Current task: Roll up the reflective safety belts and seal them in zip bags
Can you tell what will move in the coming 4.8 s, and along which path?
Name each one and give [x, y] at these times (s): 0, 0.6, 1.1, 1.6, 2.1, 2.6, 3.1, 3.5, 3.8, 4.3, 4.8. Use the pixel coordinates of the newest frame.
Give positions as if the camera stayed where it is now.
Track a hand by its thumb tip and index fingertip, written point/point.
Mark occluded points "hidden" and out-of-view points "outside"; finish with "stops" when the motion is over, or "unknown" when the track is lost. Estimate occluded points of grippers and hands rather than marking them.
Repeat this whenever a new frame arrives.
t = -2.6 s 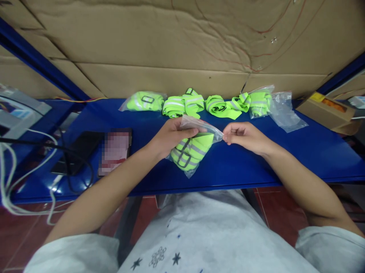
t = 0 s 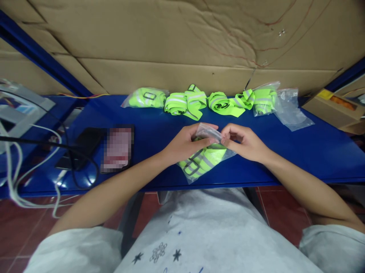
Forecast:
zip bag with rolled neon belt: [204, 155] [206, 160] [207, 160] [207, 160] [208, 161] [210, 164] [210, 166] [210, 168] [210, 168] [210, 167] [213, 153]
left hand: [218, 142]/[218, 130] [221, 148]/[221, 130] [218, 138]/[215, 139] [218, 137]/[214, 139] [223, 156]/[218, 124] [224, 163]/[221, 124] [225, 168]/[224, 127] [225, 171]/[224, 127] [225, 171]/[224, 127] [225, 163]/[223, 126] [218, 155]/[217, 130]
right hand: [220, 141]/[224, 142] [217, 145]/[224, 144] [217, 146]/[222, 143] [218, 143]/[221, 143] [218, 143]/[221, 143] [217, 144]/[220, 145] [217, 147]/[222, 147] [215, 149]/[220, 148] [215, 149]/[220, 148] [217, 141]/[218, 141] [223, 129]/[222, 128]

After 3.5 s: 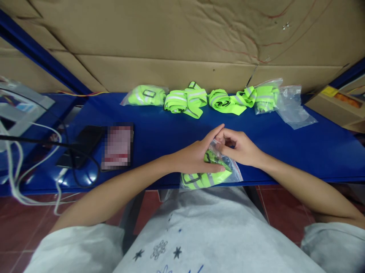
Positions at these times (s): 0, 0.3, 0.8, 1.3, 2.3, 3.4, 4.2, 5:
zip bag with rolled neon belt: [210, 167] [210, 167] [210, 166] [214, 152] [205, 140] [139, 80] [143, 79] [143, 79]
neon reflective belt with black buckle: [185, 101] [185, 101] [185, 101] [185, 101] [185, 101] [185, 101] [204, 102] [210, 132]
left hand: [225, 170]/[224, 125] [225, 170]/[225, 125] [225, 162]/[223, 125] [219, 154]/[218, 129] [206, 140]/[209, 123] [221, 172]/[217, 170] [188, 106]/[171, 90] [203, 127]/[186, 92]
right hand: [215, 147]/[221, 147] [215, 147]/[221, 147] [217, 140]/[218, 140] [224, 127]/[223, 126] [218, 134]/[217, 132] [160, 92]/[163, 83] [188, 94]/[194, 98] [196, 93]/[209, 99]

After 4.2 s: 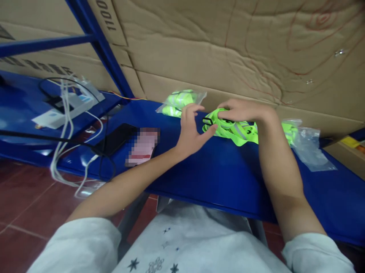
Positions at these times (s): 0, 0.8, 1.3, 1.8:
neon reflective belt with black buckle: [228, 127] [231, 155] [221, 157] [230, 154]
left hand: [218, 129]/[206, 113] [227, 149]/[220, 118] [216, 123]/[211, 123] [221, 136]/[210, 117]
right hand: [217, 118]/[220, 122] [228, 120]/[236, 126] [228, 130]/[226, 118] [245, 121]/[238, 123]

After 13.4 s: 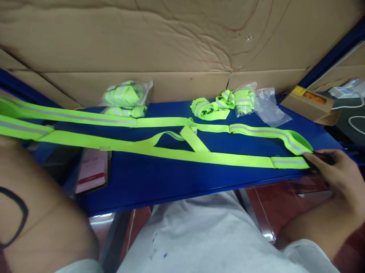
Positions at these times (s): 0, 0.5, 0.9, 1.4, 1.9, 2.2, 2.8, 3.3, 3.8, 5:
neon reflective belt with black buckle: [185, 140] [189, 142] [193, 144] [191, 144] [192, 144] [192, 144] [193, 145] [193, 145] [194, 145] [190, 147]

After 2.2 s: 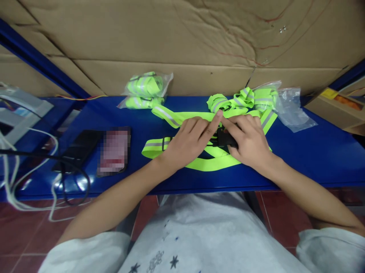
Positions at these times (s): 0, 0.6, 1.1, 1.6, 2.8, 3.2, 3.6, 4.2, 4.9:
neon reflective belt with black buckle: [210, 140] [211, 141] [211, 141] [212, 141] [210, 142] [206, 146] [204, 147] [207, 148] [207, 149]
left hand: [204, 133]/[223, 113] [203, 131]/[224, 110] [202, 131]/[224, 111] [210, 136]/[233, 119] [219, 148]/[216, 141] [214, 149]/[202, 148] [213, 139]/[210, 138] [216, 136]/[208, 139] [221, 146]/[215, 128]
right hand: [230, 140]/[218, 120] [234, 139]/[221, 119] [233, 139]/[220, 121] [226, 142]/[216, 128] [224, 130]/[231, 98] [219, 148]/[217, 96] [216, 139]/[213, 133] [216, 134]/[217, 135] [207, 139]/[196, 132]

